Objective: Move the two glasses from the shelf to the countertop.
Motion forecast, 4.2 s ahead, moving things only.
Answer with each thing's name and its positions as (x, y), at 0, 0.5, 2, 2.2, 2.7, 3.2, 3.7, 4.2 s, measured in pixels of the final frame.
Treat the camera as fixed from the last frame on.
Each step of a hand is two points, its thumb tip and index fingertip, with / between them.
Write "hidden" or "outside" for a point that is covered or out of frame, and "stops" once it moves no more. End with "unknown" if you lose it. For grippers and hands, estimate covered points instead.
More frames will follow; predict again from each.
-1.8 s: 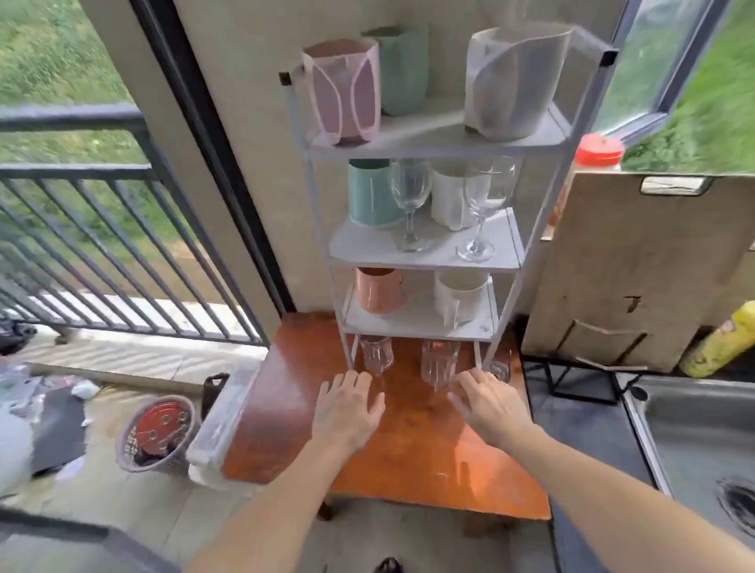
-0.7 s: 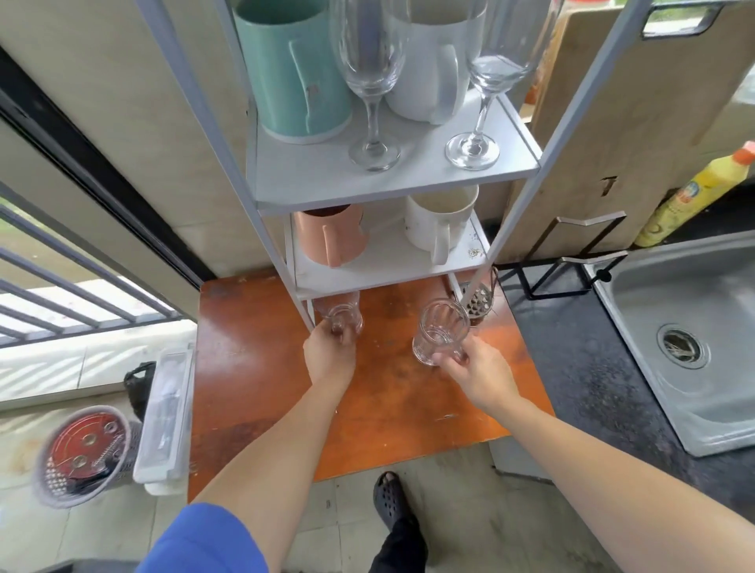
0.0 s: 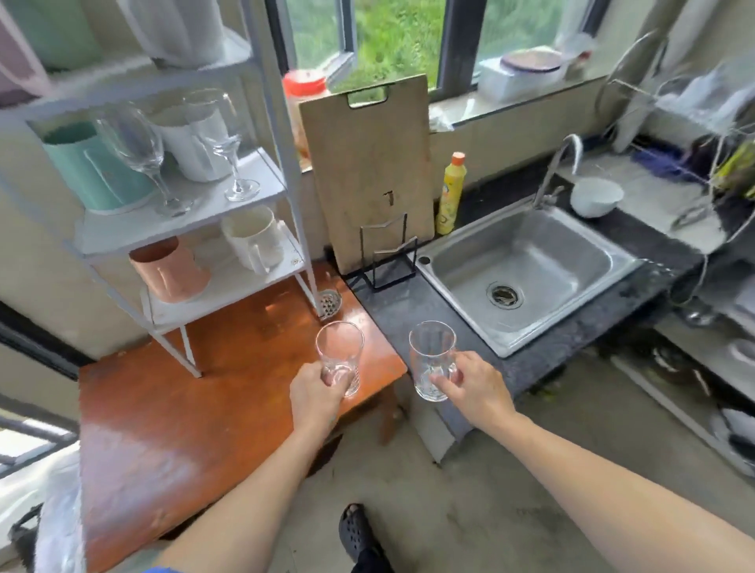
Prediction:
clear flared glass mug: (340, 356) (587, 281) outside outside outside outside outside outside
clear faceted glass mug: (432, 359) (668, 324) outside outside outside outside outside outside
left hand: (348, 370)/(330, 386) (574, 305)/(549, 300) outside outside outside outside outside outside
right hand: (432, 376)/(448, 377) (652, 353)/(699, 366) outside outside outside outside outside outside

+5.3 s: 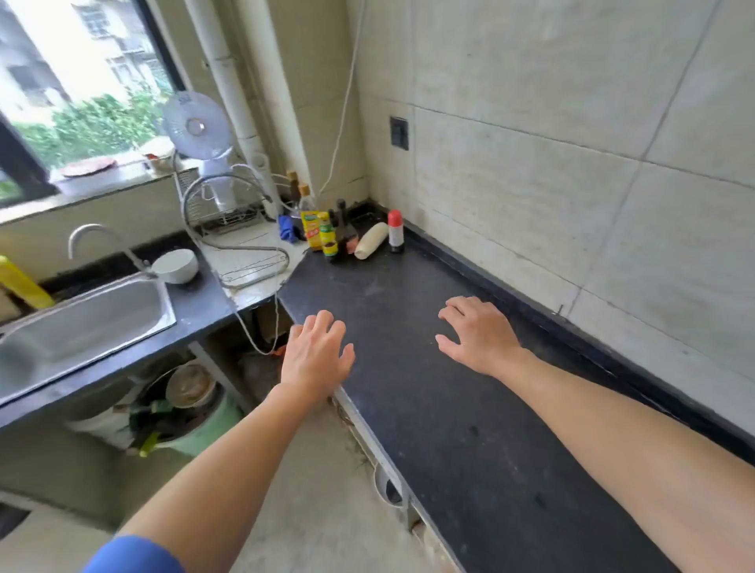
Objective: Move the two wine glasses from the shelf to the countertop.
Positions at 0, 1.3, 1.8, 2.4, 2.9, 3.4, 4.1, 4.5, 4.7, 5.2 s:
left hand: (349, 347)/(336, 342) outside outside outside outside outside outside outside outside outside
right hand: (441, 341)/(448, 323) outside outside outside outside outside outside outside outside outside

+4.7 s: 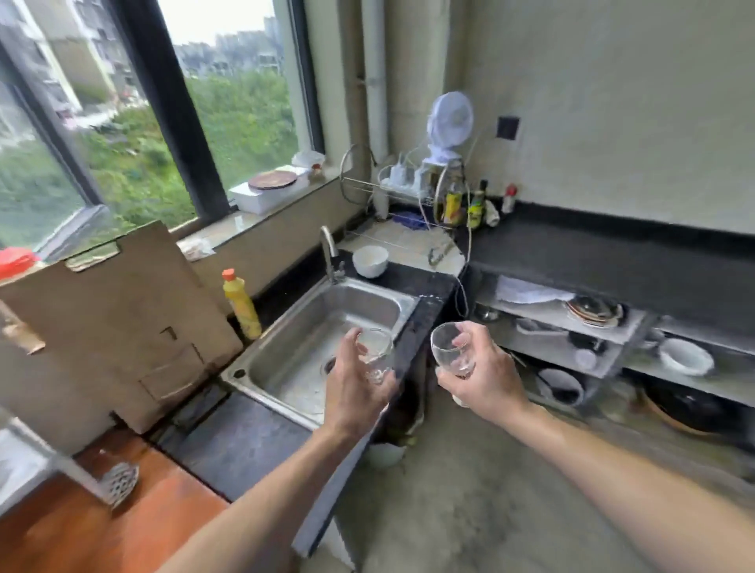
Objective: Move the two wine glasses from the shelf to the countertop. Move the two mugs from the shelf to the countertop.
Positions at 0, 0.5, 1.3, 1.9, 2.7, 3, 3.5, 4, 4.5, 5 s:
slender wine glass: (375, 354) (574, 289) (745, 249) (748, 216) (737, 230) (738, 230) (738, 231) (738, 231) hidden hidden
rounder wine glass: (453, 352) (661, 320) outside outside outside outside outside outside hidden hidden
left hand: (393, 372)/(364, 327) (586, 304)/(579, 265) (753, 255)/(753, 230) outside/(750, 201) (747, 234)/(737, 219) (749, 234)/(737, 219) (726, 224)/(718, 217) (678, 219)/(667, 214) (650, 264)/(641, 261) (682, 404)/(673, 408)
right hand: (437, 370)/(452, 329) (638, 329)/(672, 302) outside outside outside (752, 234)/outside outside (705, 216)/(695, 210) (659, 243)/(642, 238) (638, 333)/(609, 325)

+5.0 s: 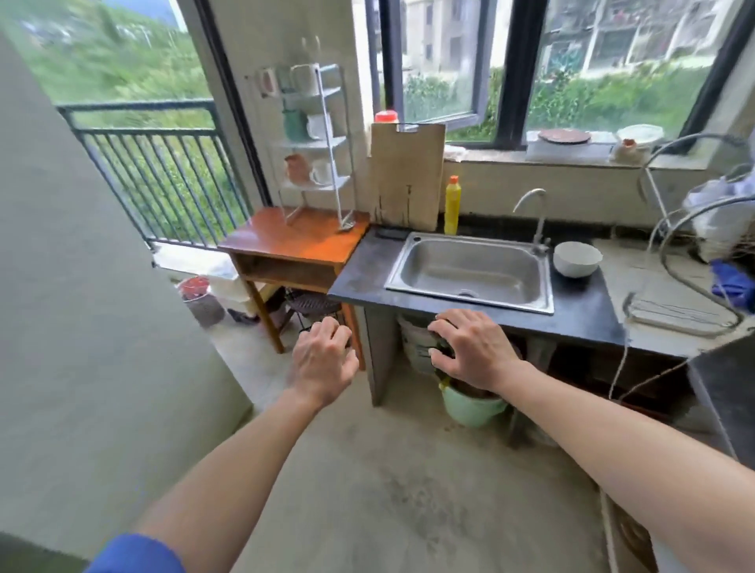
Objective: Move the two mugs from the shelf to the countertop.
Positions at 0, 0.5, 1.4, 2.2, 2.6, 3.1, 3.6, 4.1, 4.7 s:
salmon pink mug: (296, 169) (296, 169) (296, 169) (296, 169) (291, 170) (282, 174) (299, 184) (353, 202) (459, 280)
cream white mug with small print: (322, 172) (322, 172) (322, 172) (322, 172) (319, 171) (319, 176) (324, 187) (374, 221) (480, 339)
left hand: (351, 355)/(345, 344) (250, 281)/(245, 275) (236, 188)/(236, 185) (288, 170)/(286, 170) (285, 172)/(281, 175) (281, 183)/(269, 182) (290, 191)/(284, 191) (341, 210)/(334, 208) (445, 290)/(427, 273)
right hand: (436, 356)/(440, 335) (318, 269)/(319, 254) (283, 192)/(288, 185) (306, 171)/(314, 176) (315, 176)/(316, 179) (310, 178)/(318, 186) (316, 192)/(321, 197) (359, 227)/(369, 234) (458, 346)/(473, 366)

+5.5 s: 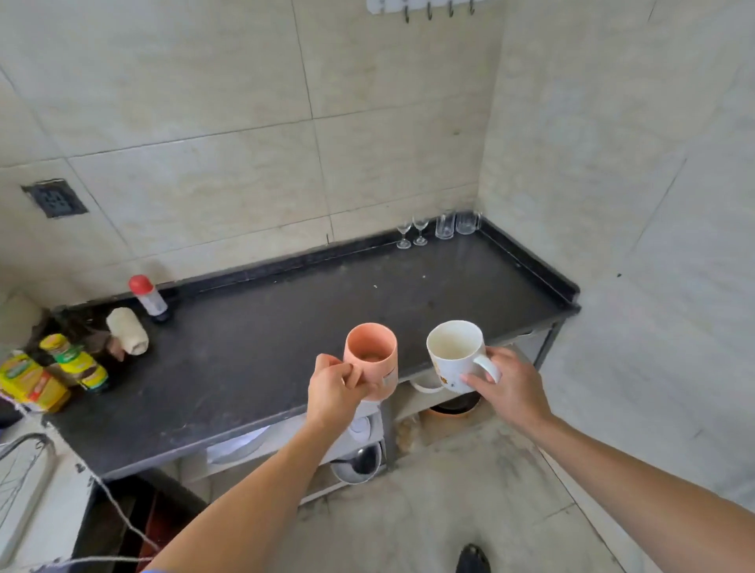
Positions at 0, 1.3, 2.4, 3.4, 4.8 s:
salmon pink mug: (372, 359) (359, 262) (353, 266) (353, 266) hidden
cream white mug with small print: (457, 354) (393, 234) (385, 231) hidden hidden
left hand: (370, 382)/(355, 387) (362, 252)/(357, 255) (360, 256)/(353, 257) (310, 484)/(299, 500) unknown
right hand: (466, 374)/(476, 359) (398, 244)/(402, 242) (402, 244)/(404, 238) (325, 395)/(310, 382) unknown

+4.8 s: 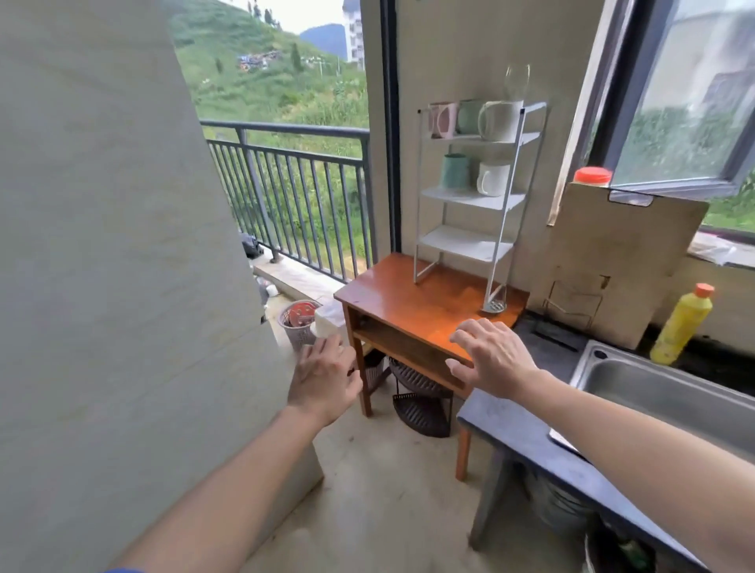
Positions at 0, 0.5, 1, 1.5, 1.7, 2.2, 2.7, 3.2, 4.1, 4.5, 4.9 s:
teal mug: (455, 171) (455, 171) (455, 171) (455, 171) (452, 172) (455, 177) (451, 177) (468, 208) outside hidden hidden
white mug with black characters: (494, 178) (494, 178) (494, 178) (494, 178) (489, 179) (488, 186) (484, 193) (510, 241) outside hidden hidden
left hand: (352, 377)/(345, 368) (378, 261)/(375, 256) (412, 204)/(407, 203) (442, 172)/(439, 169) (450, 175)/(445, 171) (451, 174)/(446, 176) (450, 182)/(439, 183) (462, 216)/(448, 211) outside outside unknown
right hand: (452, 364)/(460, 343) (447, 256)/(458, 248) (459, 193)/(469, 189) (478, 171)/(492, 176) (482, 174)/(485, 182) (475, 184)/(485, 190) (469, 191)/(482, 195) (493, 242)/(505, 243) outside unknown

